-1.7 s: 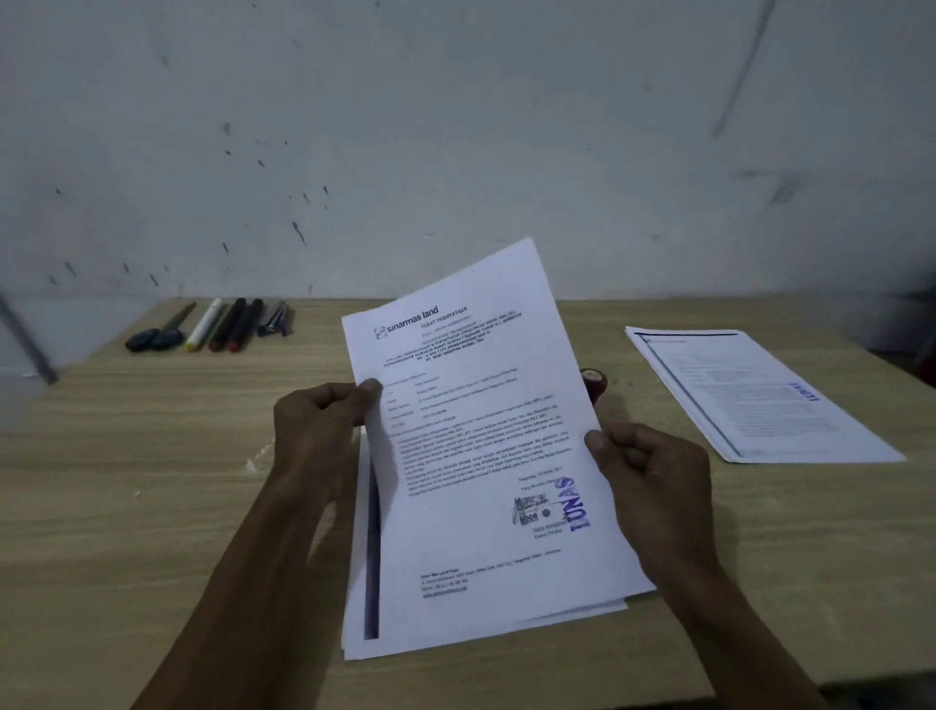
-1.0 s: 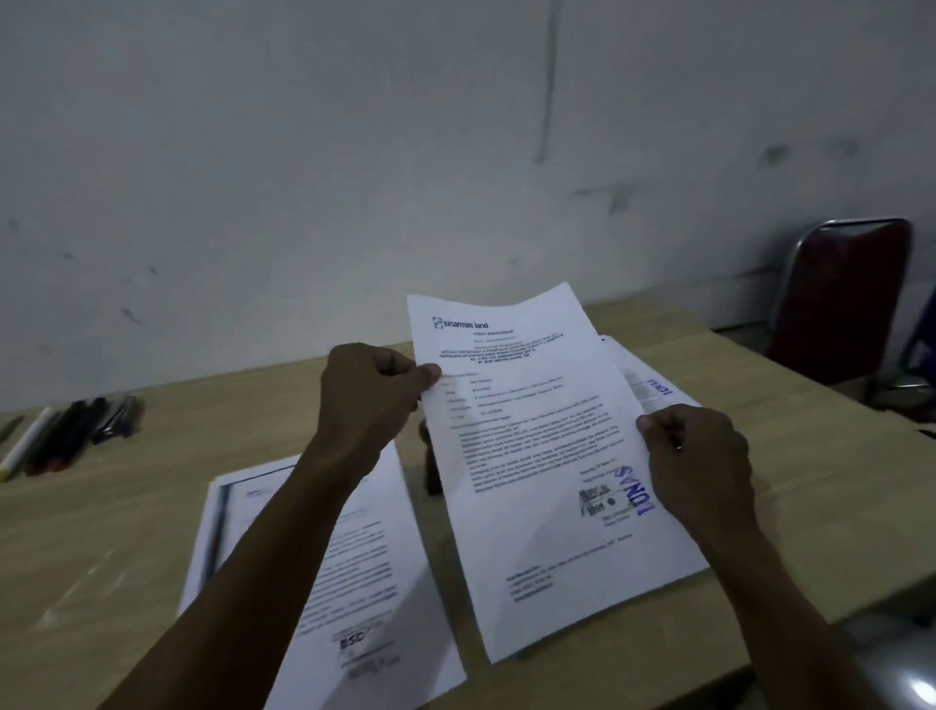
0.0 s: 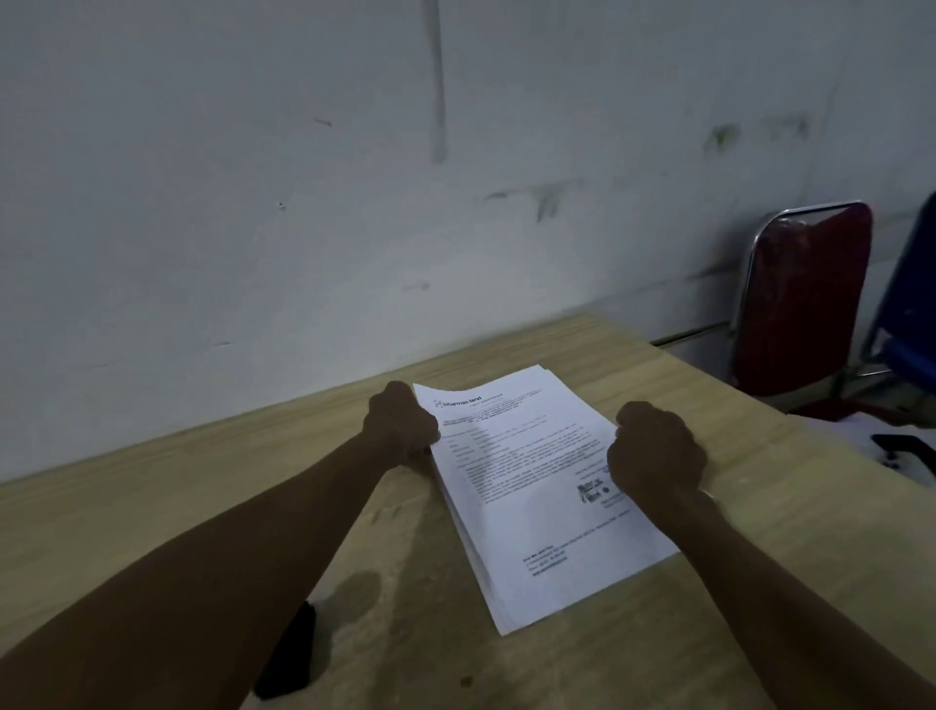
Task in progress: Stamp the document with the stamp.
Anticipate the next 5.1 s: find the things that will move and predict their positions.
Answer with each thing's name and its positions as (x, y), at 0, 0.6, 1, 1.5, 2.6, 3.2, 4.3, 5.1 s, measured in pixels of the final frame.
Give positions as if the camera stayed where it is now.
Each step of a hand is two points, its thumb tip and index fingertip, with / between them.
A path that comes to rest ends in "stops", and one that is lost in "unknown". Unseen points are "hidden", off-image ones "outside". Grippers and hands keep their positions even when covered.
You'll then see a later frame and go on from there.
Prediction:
white Sinarmas Land letter: (538, 474) (537, 468) (553, 450) stops
rubber stamp with red handle: (290, 644) (290, 644) (290, 644) (290, 644) outside outside outside (279, 618)
left hand: (441, 437)/(420, 419) (422, 421)/(400, 423) (257, 479)/(249, 468) outside outside outside outside outside
right hand: (626, 436)/(624, 425) (573, 442)/(581, 418) (399, 550)/(406, 515) (182, 640)/(284, 567) outside outside outside (227, 625)/(277, 585)

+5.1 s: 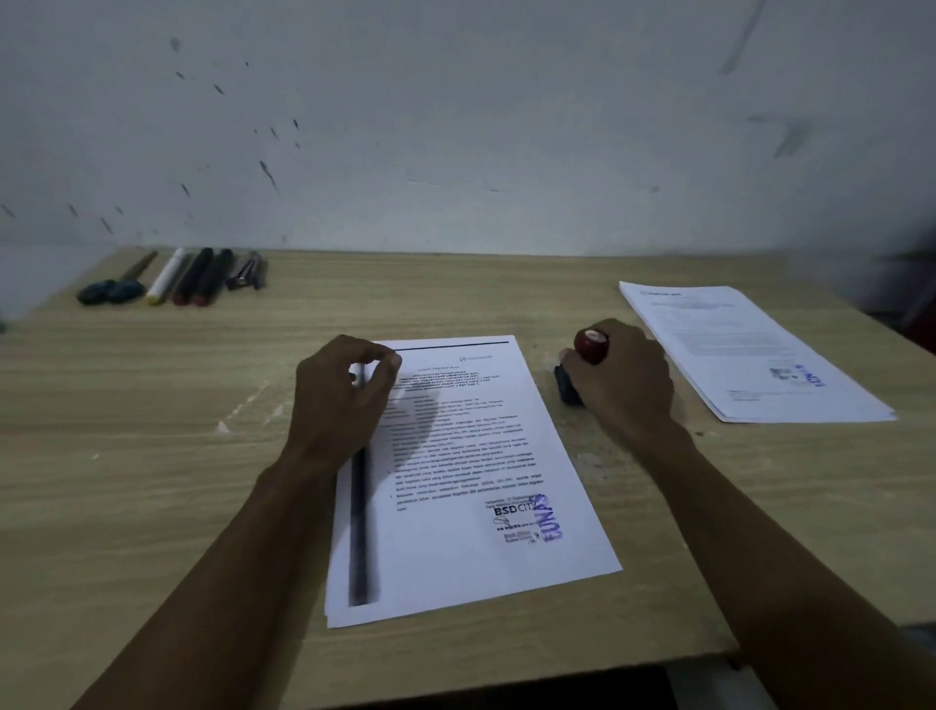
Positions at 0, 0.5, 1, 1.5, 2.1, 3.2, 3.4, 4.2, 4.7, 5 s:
white BSD City letter with black border: (453, 466) (453, 466) (453, 466) (453, 455) (465, 391) (727, 366) (710, 357) (712, 360) (737, 345) (737, 345)
left hand: (388, 358)/(392, 359) (384, 356)/(388, 358) (397, 397)/(355, 395) (401, 405)/(361, 394) (358, 335)/(363, 342) (663, 295)/(658, 291) (655, 296)/(649, 287) (672, 289)/(659, 287) (626, 243)/(616, 242) (512, 310)/(508, 310)
right hand: (560, 350)/(580, 342) (555, 348)/(572, 318) (540, 435)/(572, 422) (541, 454)/(555, 447) (603, 405)/(594, 402) (864, 349)/(869, 355) (844, 342)/(855, 347) (818, 339)/(824, 337) (683, 335)/(697, 327) (583, 345)/(609, 303)

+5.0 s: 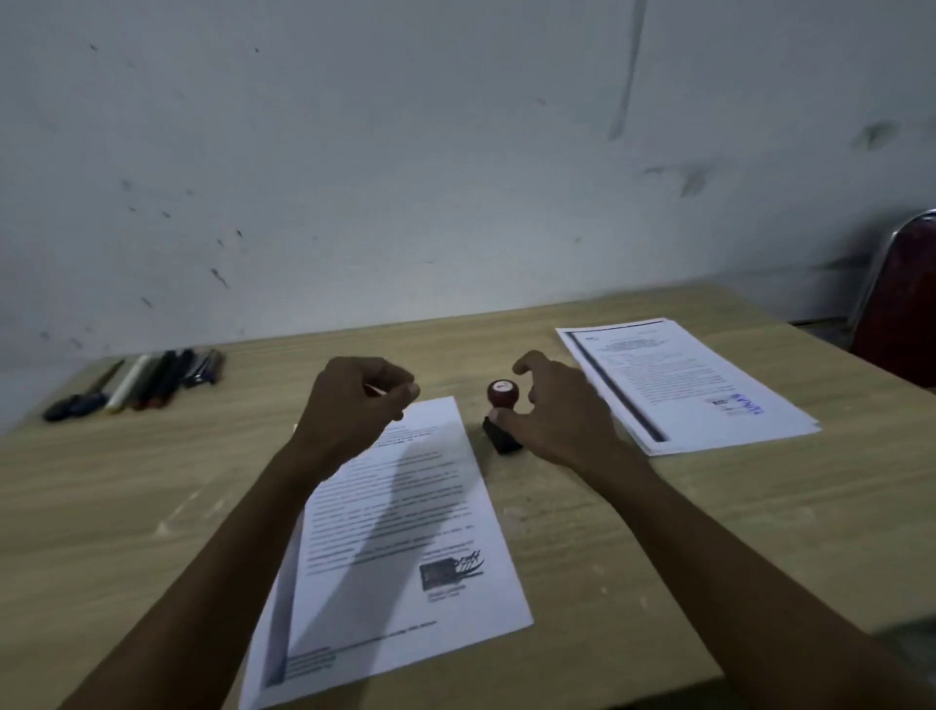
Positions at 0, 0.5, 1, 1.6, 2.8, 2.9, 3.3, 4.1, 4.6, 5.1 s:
rubber stamp with red handle: (503, 410) (492, 416) (478, 450) (454, 553) (438, 546) (435, 549) (440, 547) (502, 406) stops
left hand: (414, 387)/(412, 387) (360, 435)/(363, 437) (394, 467)/(389, 447) (420, 529)/(417, 484) (416, 525)/(413, 480) (418, 527)/(414, 482) (414, 527)/(410, 485) (319, 445)/(319, 448) stops
right hand: (490, 409)/(513, 365) (475, 407)/(497, 390) (456, 430)/(481, 430) (436, 529)/(453, 531) (420, 540)/(437, 535) (420, 541)/(435, 536) (417, 541)/(437, 537) (485, 405)/(502, 402) (476, 406)/(491, 396) (476, 403)/(484, 385)

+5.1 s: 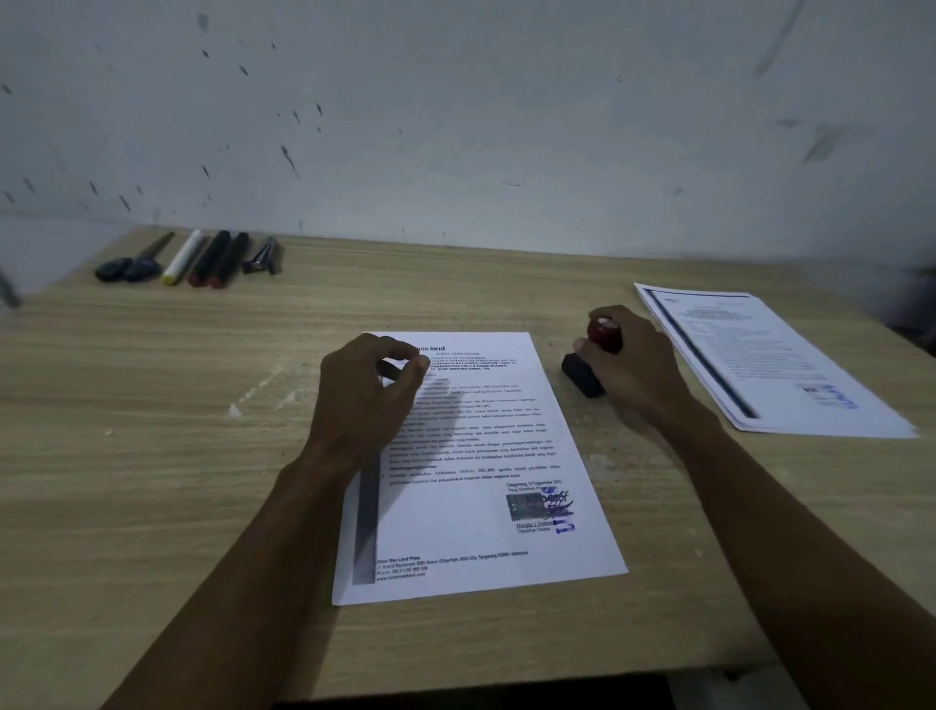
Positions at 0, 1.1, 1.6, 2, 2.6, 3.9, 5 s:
white Sinarmas Land letter with gray stripe: (468, 454) (468, 454) (468, 454) (468, 454) (477, 452) (491, 289) (870, 342)
left hand: (420, 357)/(423, 356) (426, 361)/(424, 357) (422, 398)/(386, 371) (422, 398)/(360, 390) (432, 401)/(366, 381) (367, 302)/(369, 312) (749, 315)/(728, 311)
right hand: (578, 338)/(587, 321) (568, 339)/(593, 334) (545, 441)/(579, 443) (520, 482)/(583, 478) (533, 476)/(574, 440) (593, 361)/(602, 367) (901, 361)/(896, 352)

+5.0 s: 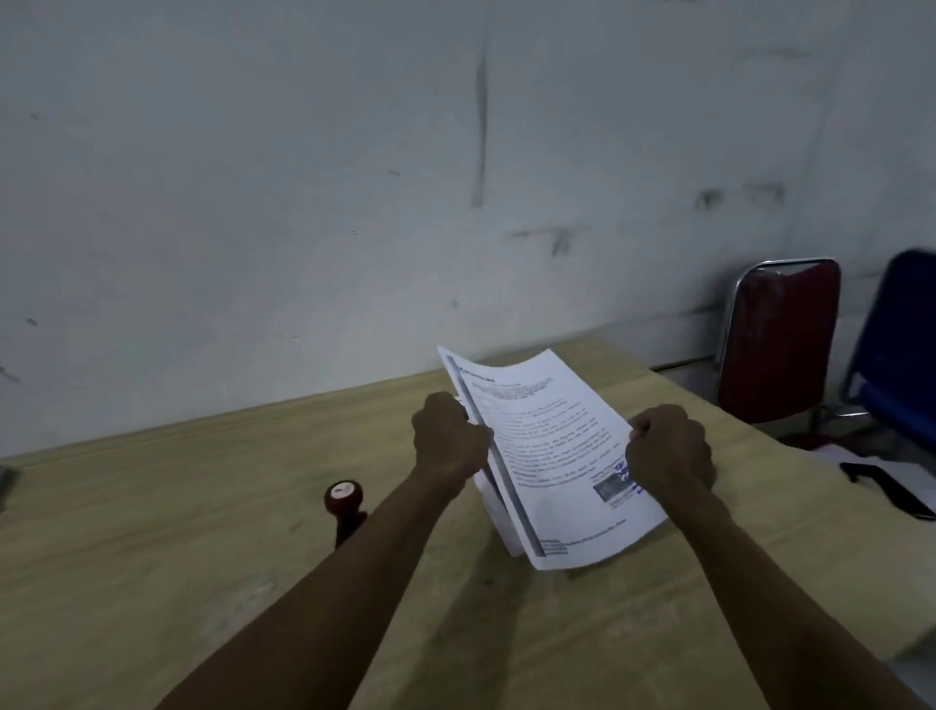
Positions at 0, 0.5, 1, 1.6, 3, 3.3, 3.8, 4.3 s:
white Sinarmas Land letter with gray stripe: (553, 454) (546, 453) (545, 455) (545, 456) (524, 370) (522, 369) (515, 356) (555, 436)
stack of white documents: (503, 527) (503, 527) (554, 446) (551, 450) (525, 360) (523, 359) (517, 349) (559, 432)
left hand: (487, 433)/(474, 431) (507, 435)/(478, 434) (498, 437)/(492, 430) (504, 436)/(478, 434) (459, 369)/(457, 341) (461, 363)/(463, 336) (453, 351)/(455, 332) (496, 397)/(485, 397)
right hand: (636, 432)/(634, 422) (613, 435)/(627, 428) (583, 454)/(616, 443) (579, 453)/(616, 447) (574, 364)/(577, 348) (577, 368)/(577, 353) (588, 413)/(580, 388) (628, 435)/(623, 438)

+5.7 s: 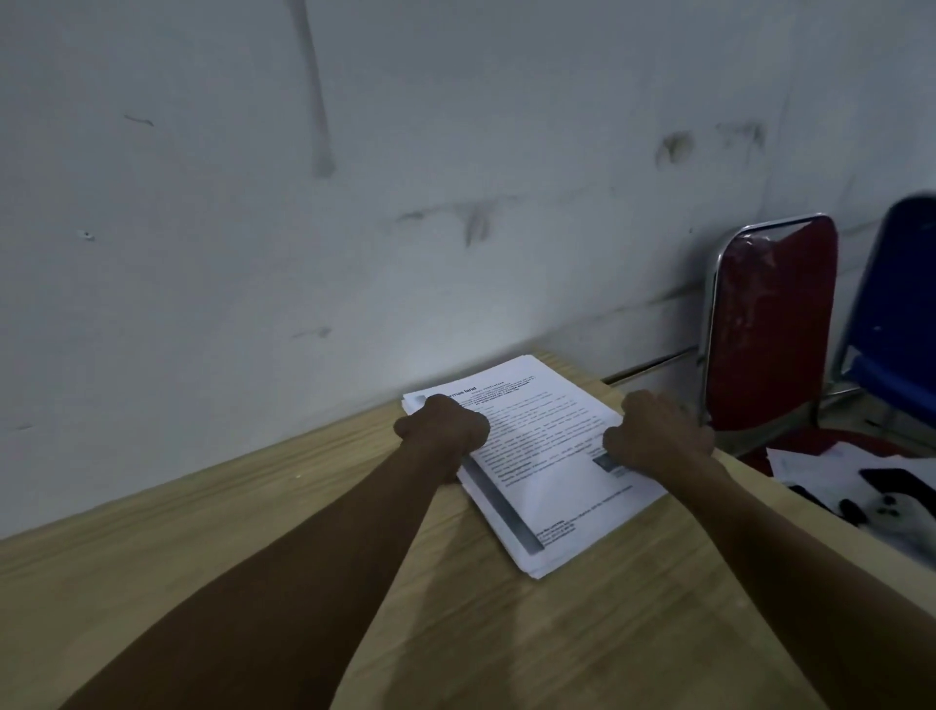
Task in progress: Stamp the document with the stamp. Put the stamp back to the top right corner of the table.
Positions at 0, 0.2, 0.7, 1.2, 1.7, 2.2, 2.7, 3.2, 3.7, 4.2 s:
white Sinarmas Land letter with gray stripe: (534, 451) (535, 450) (534, 445) (550, 424) stops
stack of white documents: (534, 455) (535, 454) (534, 450) (550, 429) stops
left hand: (476, 436)/(464, 432) (464, 436)/(465, 433) (466, 435)/(469, 433) (345, 481)/(337, 468) outside outside outside unknown
right hand: (609, 433)/(627, 416) (613, 437)/(627, 413) (600, 442)/(616, 413) (434, 572)/(439, 509) outside outside outside unknown

